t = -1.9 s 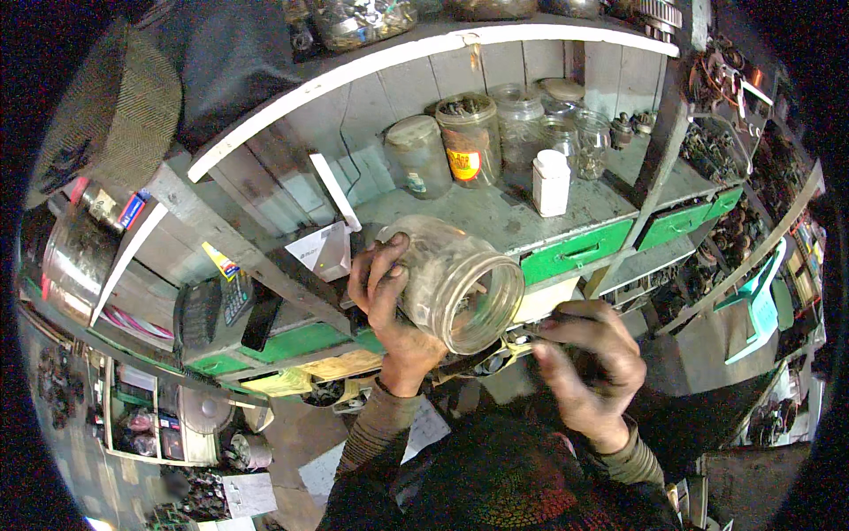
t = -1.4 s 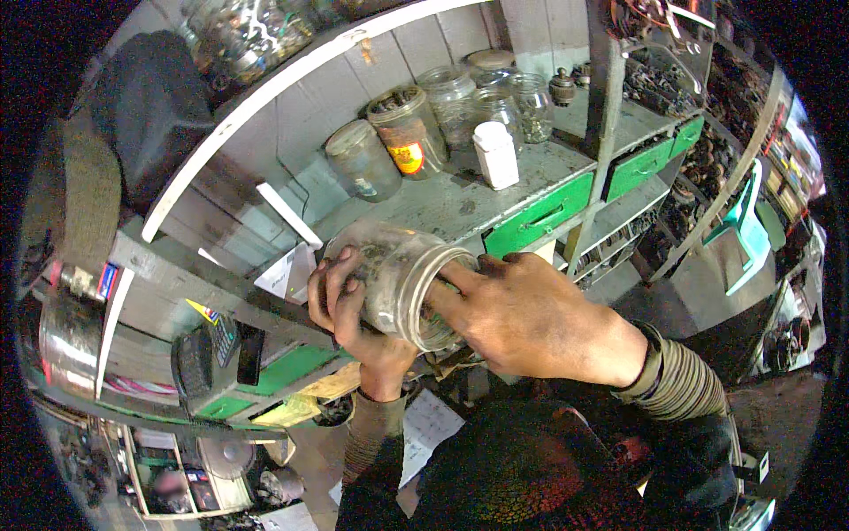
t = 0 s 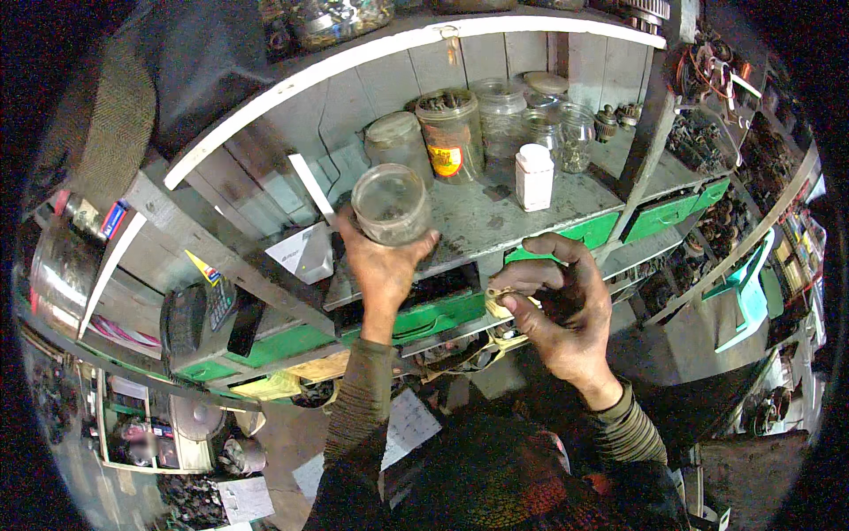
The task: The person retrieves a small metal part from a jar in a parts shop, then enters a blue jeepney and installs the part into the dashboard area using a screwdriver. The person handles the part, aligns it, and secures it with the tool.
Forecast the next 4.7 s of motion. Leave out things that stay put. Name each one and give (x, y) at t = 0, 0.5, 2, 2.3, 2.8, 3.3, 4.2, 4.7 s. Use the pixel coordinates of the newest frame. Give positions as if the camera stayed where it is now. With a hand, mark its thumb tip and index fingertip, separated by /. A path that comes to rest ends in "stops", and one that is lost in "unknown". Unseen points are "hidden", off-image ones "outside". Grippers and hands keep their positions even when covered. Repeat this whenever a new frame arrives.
clear plastic jar: (391, 207) (377, 181) hidden hidden hidden hidden hidden hidden
left hand: (436, 235)/(364, 200) (418, 200)/(362, 179) outside outside outside outside unknown
right hand: (510, 303)/(530, 244) (506, 296)/(534, 240) (266, 485)/(265, 480) (241, 516)/(243, 508) outside outside unknown

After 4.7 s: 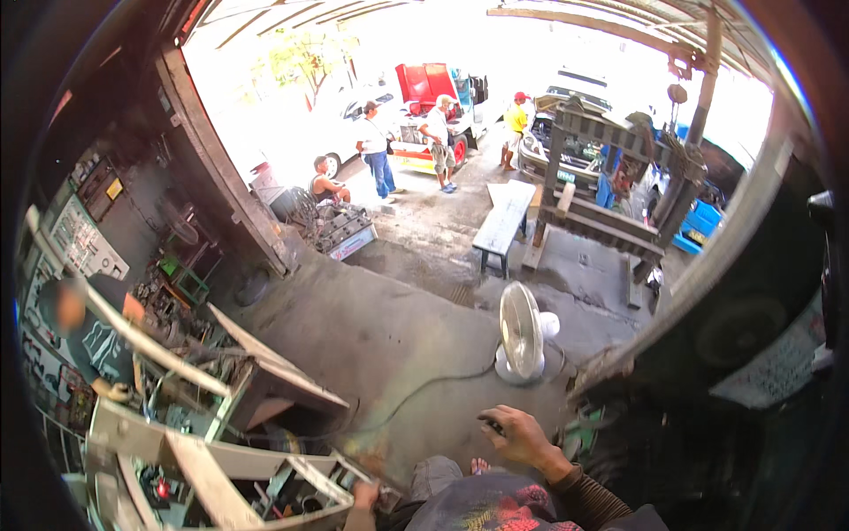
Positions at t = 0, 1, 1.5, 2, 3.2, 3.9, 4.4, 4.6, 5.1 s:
left hand: (382, 485)/(378, 486) (367, 223)/(365, 227) (379, 192)/(379, 194) (399, 198)/(398, 198) (520, 178)/(519, 179) (621, 188)/(620, 189) (633, 183)/(633, 184) (639, 179)/(639, 180) (647, 171)/(645, 172)
right hand: (482, 430)/(482, 418) (467, 228)/(467, 232) (443, 237)/(445, 241) (474, 215)/(473, 218) (559, 194)/(559, 195) (598, 227)/(597, 229) (658, 196)/(659, 197) (653, 196)/(652, 197) (658, 177)/(658, 178)

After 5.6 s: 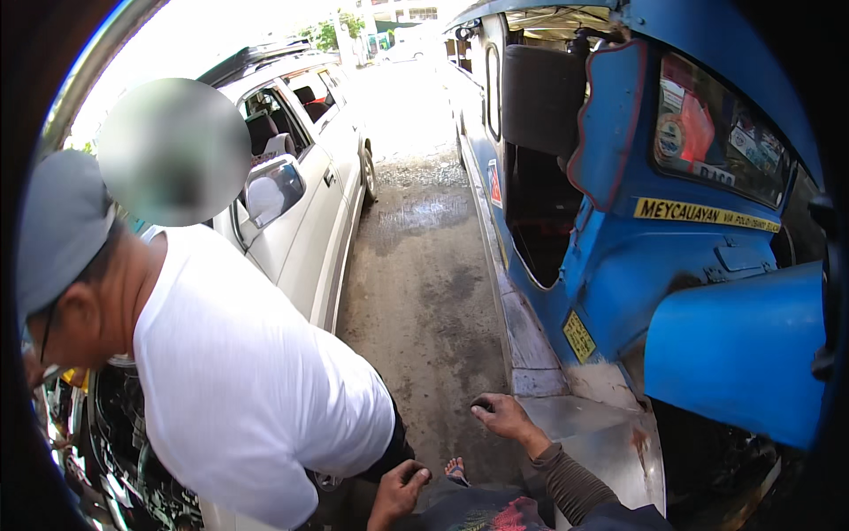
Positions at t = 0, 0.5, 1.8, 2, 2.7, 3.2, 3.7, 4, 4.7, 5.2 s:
left hand: (425, 471)/(425, 474) (414, 339)/(420, 344) (577, 117)/(575, 114) (565, 125)/(563, 121) (547, 119)/(543, 116) (540, 120)/(535, 119) (543, 119)/(538, 117) (617, 131)/(613, 132) (657, 134)/(662, 138) (652, 140)/(657, 141)
right hand: (470, 412)/(470, 406) (464, 348)/(466, 348) (496, 234)/(501, 237) (524, 203)/(528, 213) (631, 172)/(628, 176) (685, 160)/(685, 165) (734, 160)/(741, 172) (735, 171)/(742, 178) (728, 165)/(744, 174) (720, 169)/(724, 174)

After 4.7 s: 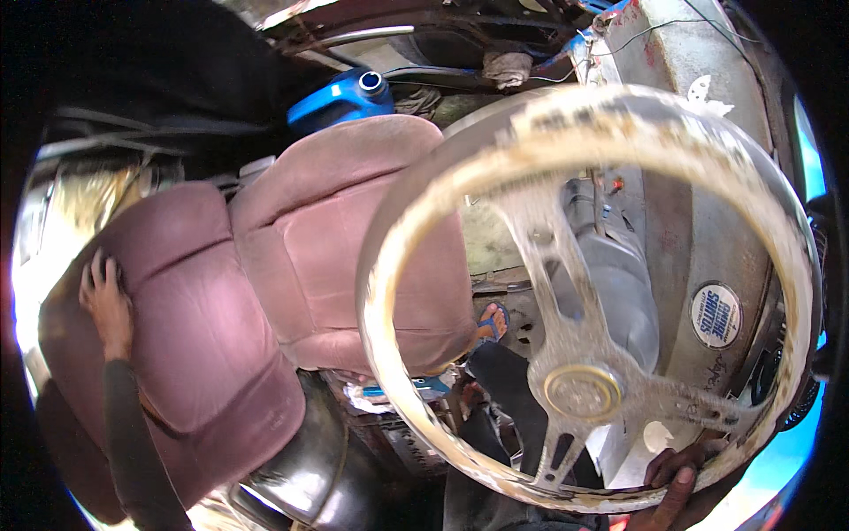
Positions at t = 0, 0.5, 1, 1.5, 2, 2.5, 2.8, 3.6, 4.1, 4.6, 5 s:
cylindrical metal ignition switch: hidden (525, 165) (525, 165) (525, 165) (536, 158) (545, 152) (560, 154) (541, 150) stops
left hand: (108, 288)/(106, 261) (128, 284)/(122, 272) (139, 280)/(128, 262) (135, 258)/(123, 236) (480, 101)/(495, 99) (560, 116)/(553, 120) (575, 145)/(567, 137) (561, 143)/(553, 139) stops
right hand: (689, 464)/(753, 418) (653, 481)/(669, 466) (666, 441)/(696, 432) (677, 473)/(736, 468) (522, 438)/(531, 436) (540, 175)/(542, 171) (564, 166)/(565, 161) (573, 159)/(569, 158) stops

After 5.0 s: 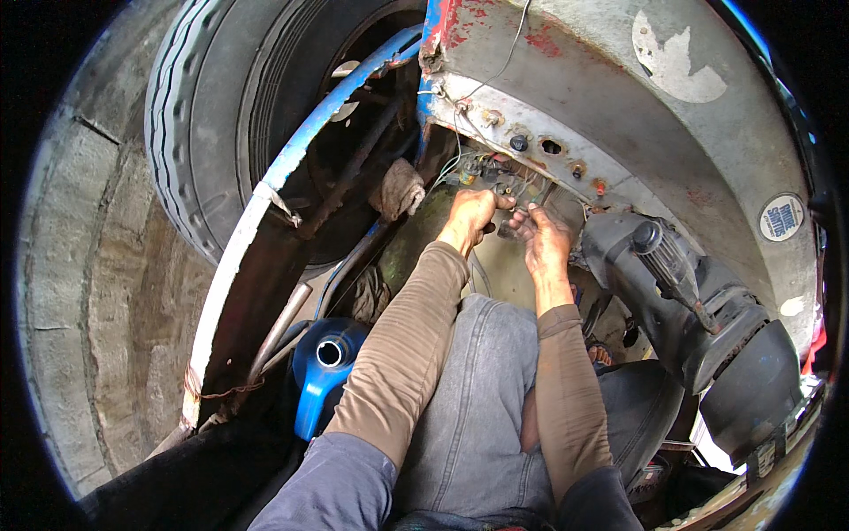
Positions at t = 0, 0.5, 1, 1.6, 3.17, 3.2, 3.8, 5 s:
small metal part: hidden hidden hidden hidden (469, 297) (469, 295) (390, 366) hidden
left hand: (514, 198)/(502, 204) (513, 201)/(506, 207) (507, 200)/(500, 197) (505, 192)/(501, 191) (459, 304)/(467, 274) (460, 301)/(469, 271) (394, 369)/(394, 348) (402, 381)/(400, 353)
right hand: (531, 203)/(526, 204) (537, 203)/(529, 204) (533, 193)/(521, 193) (538, 209)/(528, 203) (529, 211)/(524, 214) (530, 211)/(526, 213) (520, 216)/(515, 215) (505, 250)/(499, 245)

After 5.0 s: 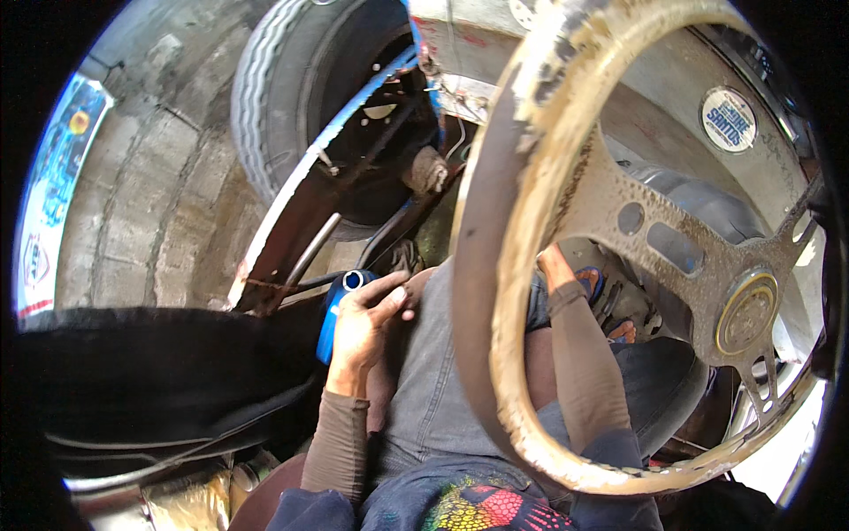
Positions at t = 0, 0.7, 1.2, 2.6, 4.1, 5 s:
red plastic bag: hidden hidden hidden hidden (658, 462) (703, 451)
left hand: (401, 291)/(405, 276) (551, 371)/(557, 350) (323, 317)/(333, 266) (680, 408)/(679, 415) (648, 397)/(662, 379) (714, 434)/(712, 401)
right hand: (521, 224)/(518, 222) (591, 358)/(599, 336) (721, 428)/(724, 413) unknown

